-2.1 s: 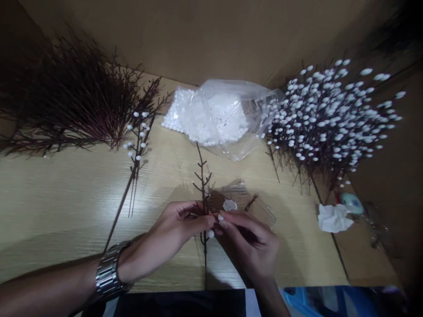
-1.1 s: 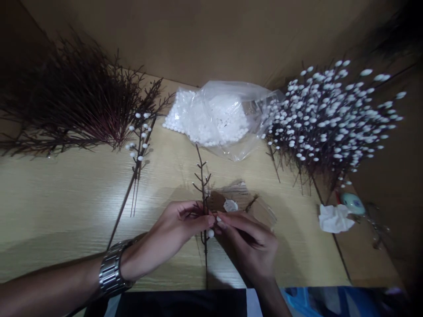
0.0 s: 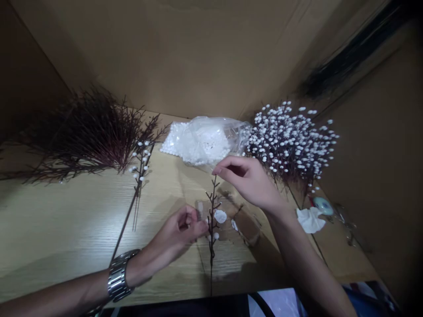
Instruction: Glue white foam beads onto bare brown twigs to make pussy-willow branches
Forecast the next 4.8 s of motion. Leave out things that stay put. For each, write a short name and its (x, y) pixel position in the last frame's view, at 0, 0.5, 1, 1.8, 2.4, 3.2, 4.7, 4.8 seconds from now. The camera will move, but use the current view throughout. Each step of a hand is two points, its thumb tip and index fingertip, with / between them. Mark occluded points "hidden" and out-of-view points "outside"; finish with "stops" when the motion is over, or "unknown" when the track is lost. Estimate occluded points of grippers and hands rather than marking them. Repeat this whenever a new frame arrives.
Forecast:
brown twig with side shoots: (212, 220) (205, 225) (197, 221) (198, 222) (198, 221) stops
white foam bead: (204, 228) (198, 228) (191, 220) (191, 221) (190, 221) hidden (186, 218) (186, 217)
white foam bead: hidden hidden hidden (211, 169) (207, 167) (205, 218) stops
left hand: (208, 220)/(199, 227) (208, 228)/(203, 233) (201, 219)/(199, 227) (202, 223)/(197, 229) (202, 224)/(196, 228) (200, 216)/(197, 221) stops
right hand: (214, 169)/(213, 175) (203, 175)/(200, 180) (203, 142)/(204, 142) (212, 171)/(209, 171) (209, 166)/(207, 166) (207, 225)/(207, 216) stops

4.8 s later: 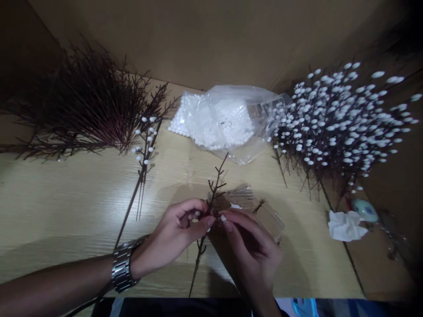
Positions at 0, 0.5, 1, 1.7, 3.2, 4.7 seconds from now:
brown twig with side shoots: (208, 217) (206, 218) (207, 219) (208, 222) (209, 224) (206, 227)
white foam bead: (223, 217) (223, 217) (221, 217) (221, 221) (222, 225) (220, 227)
right hand: (226, 224)/(224, 217) (225, 223)/(224, 215) (224, 224)/(222, 215) (244, 214)/(243, 198) (229, 221)/(226, 216) (222, 223)/(218, 219)

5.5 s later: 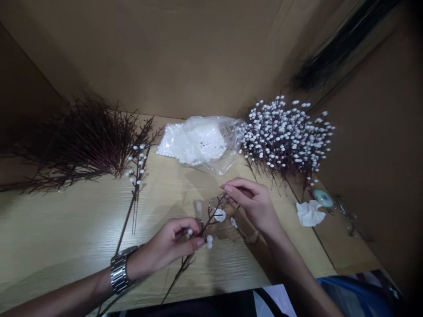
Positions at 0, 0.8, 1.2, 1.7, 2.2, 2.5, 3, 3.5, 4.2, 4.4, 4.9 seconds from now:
brown twig with side shoots: (199, 238) (206, 248) (197, 244) (196, 237) (198, 234) stops
white foam bead: (210, 239) (216, 249) (206, 248) (205, 243) (206, 237) (209, 237) (207, 239) (207, 242) (205, 239) stops
white foam bead: hidden hidden hidden hidden (215, 165) (207, 211) (203, 218) stops
left hand: (204, 240)/(198, 242) (204, 236)/(207, 233) (205, 232)/(199, 237) (202, 226)/(196, 233) (200, 224)/(194, 229) (203, 225)/(198, 231) (202, 224)/(200, 231) (201, 225)/(198, 233) (200, 223)/(197, 233) (199, 223)/(198, 232) (200, 222)/(200, 229)
right hand: (224, 188)/(223, 187) (217, 192)/(215, 195) (211, 189)/(207, 190) (205, 142)/(203, 142) (213, 166)/(211, 165) (211, 218)/(208, 212) (208, 224)/(199, 213) (207, 224)/(199, 217) stops

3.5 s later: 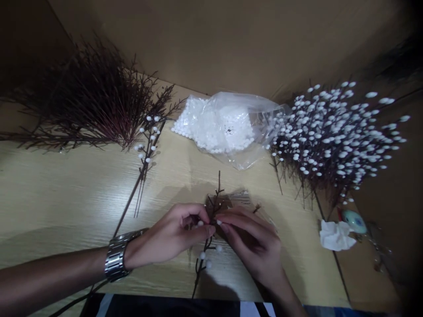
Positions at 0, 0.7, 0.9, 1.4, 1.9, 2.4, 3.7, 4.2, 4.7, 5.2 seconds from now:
brown twig with side shoots: (208, 238) (207, 236) (206, 236) (208, 234) (210, 235) (211, 240) (229, 268) (210, 245) (201, 236) (198, 234)
white foam bead: (219, 222) (216, 221) (216, 220) (215, 220) (218, 220) (219, 222) hidden (212, 238) (207, 232) (207, 231)
white foam bead: hidden hidden hidden hidden hidden hidden (249, 185) (227, 176) (224, 209) (217, 211)
right hand: (223, 228)/(216, 220) (221, 227)/(215, 220) (220, 226)/(215, 218) (219, 227)/(213, 219) (238, 131)/(234, 130) (222, 129)/(224, 126) (244, 187)/(245, 188) (228, 176)/(224, 177) (226, 214)/(220, 208) (221, 216)/(216, 210)

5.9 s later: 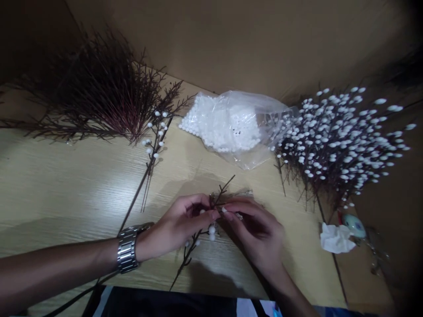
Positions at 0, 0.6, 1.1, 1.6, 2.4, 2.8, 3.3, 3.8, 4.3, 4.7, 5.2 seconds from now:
brown twig with side shoots: (198, 232) (198, 232) (201, 234) (209, 246) (216, 250) (211, 240) (208, 236) (211, 237) (209, 234) stops
white foam bead: (212, 229) (211, 229) (213, 233) (216, 249) hidden hidden hidden hidden hidden hidden hidden
white foam bead: (224, 210) (222, 210) (223, 212) (228, 227) (221, 239) (217, 235) (214, 230) (217, 231) (216, 228) stops
white foam bead: hidden hidden hidden hidden hidden hidden (255, 122) (235, 206) (232, 207) stops
left hand: (220, 212)/(215, 217) (219, 212)/(214, 221) (220, 214)/(216, 219) (226, 231)/(215, 236) (228, 225)/(215, 231) (223, 220)/(211, 227) (219, 215)/(211, 223) (222, 216)/(219, 222) (221, 212)/(221, 218) stops
right hand: (227, 215)/(224, 210) (224, 216)/(223, 211) (235, 208)/(232, 199) (236, 188)/(232, 187) (240, 186)/(232, 183) (258, 127)/(252, 126) (245, 122)/(245, 122) (237, 208)/(234, 203) (233, 212)/(233, 205) (232, 212)/(235, 206) (230, 214)/(235, 209)

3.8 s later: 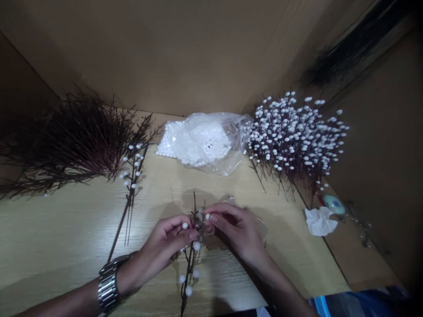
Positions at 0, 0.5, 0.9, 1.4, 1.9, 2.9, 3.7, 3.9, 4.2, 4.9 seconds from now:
white foam bead: (208, 217) (205, 219) (205, 219) (204, 220) (203, 221) (202, 222) (204, 223) (202, 224) (203, 220) (201, 218)
right hand: (209, 218)/(206, 214) (207, 223)/(204, 217) (207, 224)/(206, 217) (207, 226)/(205, 220) (206, 226)/(205, 220) (206, 227)/(202, 221) (206, 226)/(202, 221) (205, 228)/(201, 223) (223, 179)/(219, 169) (216, 144)/(213, 145)

